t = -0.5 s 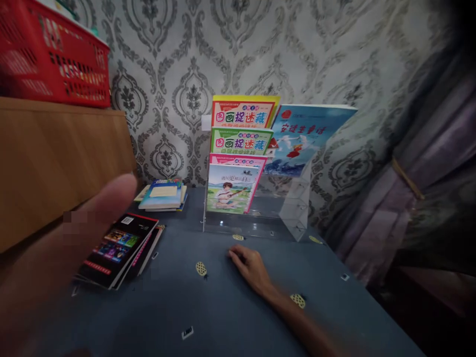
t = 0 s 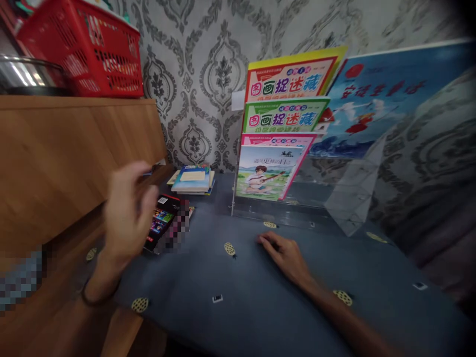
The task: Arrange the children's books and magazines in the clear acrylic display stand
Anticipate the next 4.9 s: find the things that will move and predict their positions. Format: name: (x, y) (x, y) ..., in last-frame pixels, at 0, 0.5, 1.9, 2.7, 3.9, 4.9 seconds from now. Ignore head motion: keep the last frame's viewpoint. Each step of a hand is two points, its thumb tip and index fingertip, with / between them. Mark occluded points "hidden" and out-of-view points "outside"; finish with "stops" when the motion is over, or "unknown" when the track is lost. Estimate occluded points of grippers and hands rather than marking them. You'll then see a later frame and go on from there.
red folk culture magazine with black back: (160, 218) (156, 221) (227, 272) (240, 264) (248, 256) (243, 260)
right hand: (261, 238)/(258, 243) (259, 240)/(255, 244) (234, 278)/(227, 257) (254, 281)/(241, 272) (268, 222)/(257, 226) (261, 239)/(252, 239)

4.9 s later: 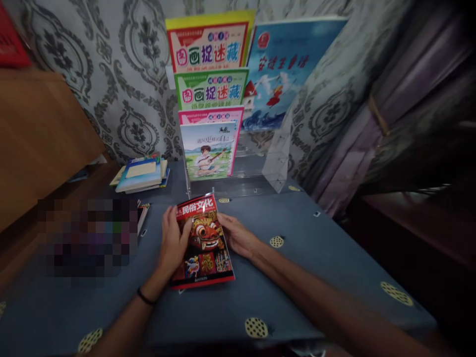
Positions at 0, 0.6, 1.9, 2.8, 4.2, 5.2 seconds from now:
red folk culture magazine with black back: (201, 241) (209, 245) (203, 242) (201, 255) (198, 249) (193, 254)
left hand: (188, 219)/(179, 206) (205, 227)/(189, 204) (190, 224)/(186, 212) (182, 244)/(184, 236) (213, 297)/(231, 288) (188, 300)/(201, 282)
right hand: (214, 216)/(208, 219) (216, 214)/(207, 216) (211, 228)/(206, 212) (171, 229)/(168, 218) (216, 223)/(204, 215) (204, 240)/(193, 237)

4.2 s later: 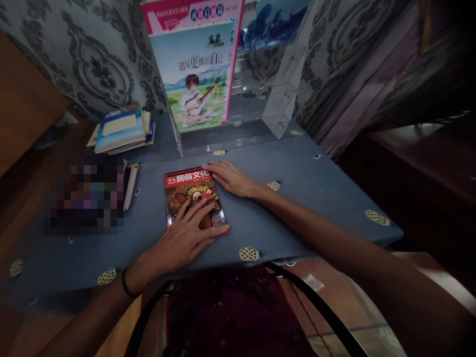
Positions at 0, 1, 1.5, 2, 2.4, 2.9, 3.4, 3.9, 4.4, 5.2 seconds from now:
red folk culture magazine with black back: (195, 201) (189, 206) (188, 206) (191, 204) (186, 199) (201, 206) (198, 207) (201, 208) (199, 204) (187, 186)
left hand: (211, 238)/(229, 229) (189, 242)/(200, 228) (194, 243)/(199, 229) (179, 215)/(161, 194) (169, 196)/(165, 198) (184, 236)/(199, 228) (185, 242)/(199, 230) (185, 239)/(199, 228) (179, 230)/(196, 225) (159, 189)/(163, 189)
right hand: (211, 175)/(199, 169) (200, 192)/(189, 191) (174, 188)/(164, 184) (202, 175)/(194, 170) (208, 173)/(200, 160) (245, 133)/(233, 132) (173, 217)/(158, 207) (196, 176)/(183, 173) (218, 195)/(205, 188) (217, 195)/(212, 190)

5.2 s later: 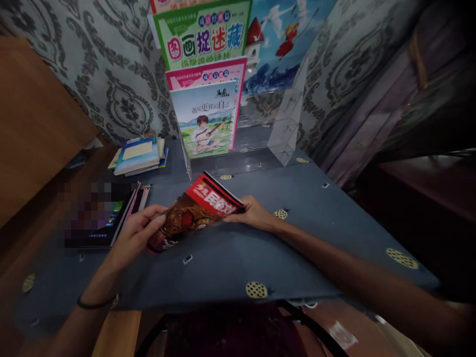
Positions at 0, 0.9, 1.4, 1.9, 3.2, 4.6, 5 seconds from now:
red folk culture magazine with black back: (195, 211) (201, 217) (197, 145) (212, 112) (209, 148) stops
left hand: (169, 215)/(173, 214) (177, 200)/(183, 201) (166, 150)/(173, 158) (178, 121)/(185, 126) (183, 144)/(183, 141) (184, 135)/(184, 138) (185, 136)/(185, 140)
right hand: (223, 222)/(219, 215) (221, 222)/(212, 225) (222, 157)/(217, 160) (234, 121)/(224, 107) (226, 148)/(224, 147) (230, 126)/(230, 129) (230, 128)/(229, 130)

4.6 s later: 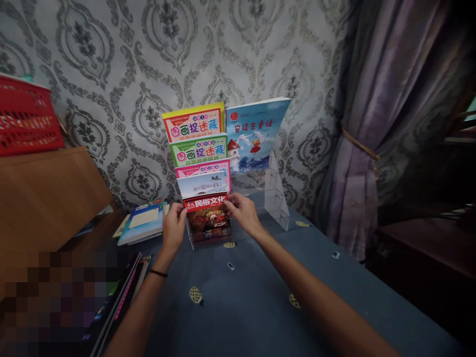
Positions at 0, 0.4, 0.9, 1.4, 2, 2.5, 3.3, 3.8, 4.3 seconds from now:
left hand: (186, 208)/(186, 210) (187, 209)/(186, 212) (187, 210)/(184, 199) (188, 210)/(187, 200) (188, 208)/(186, 196) (188, 210)/(185, 198) (189, 212)/(184, 200) (191, 217)/(182, 203) (192, 225)/(183, 210)
right hand: (224, 201)/(224, 202) (225, 202)/(224, 203) (223, 203)/(227, 200) (218, 203)/(225, 201) (213, 202)/(223, 195) (213, 203)/(223, 195) (218, 207)/(228, 195) (223, 210)/(235, 195) (223, 221)/(233, 208)

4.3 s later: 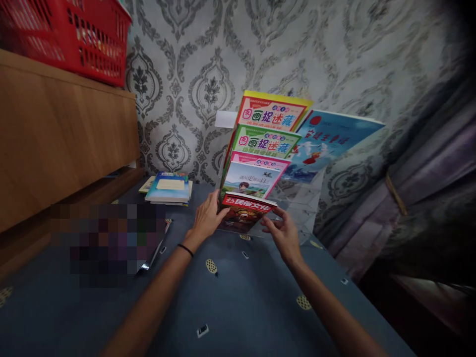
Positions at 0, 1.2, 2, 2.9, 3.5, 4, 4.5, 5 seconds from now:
dark blue military sports magazine: (113, 243) (118, 242) (118, 249) (110, 259) (140, 255) (227, 293) (222, 291) (217, 294)
left hand: (226, 208)/(220, 191) (154, 252)/(139, 232) (123, 269)/(130, 260) (116, 259)/(85, 262) (140, 251)/(128, 245) (186, 338)/(221, 322) (203, 337)/(219, 323) (196, 288)/(197, 264)
right hand: (262, 215)/(269, 206) (235, 252)/(234, 251) (237, 261)/(231, 260) (235, 265)/(229, 265) (236, 264)/(230, 265) (244, 254)/(236, 257) (213, 294)/(205, 268) (224, 274)/(219, 255)

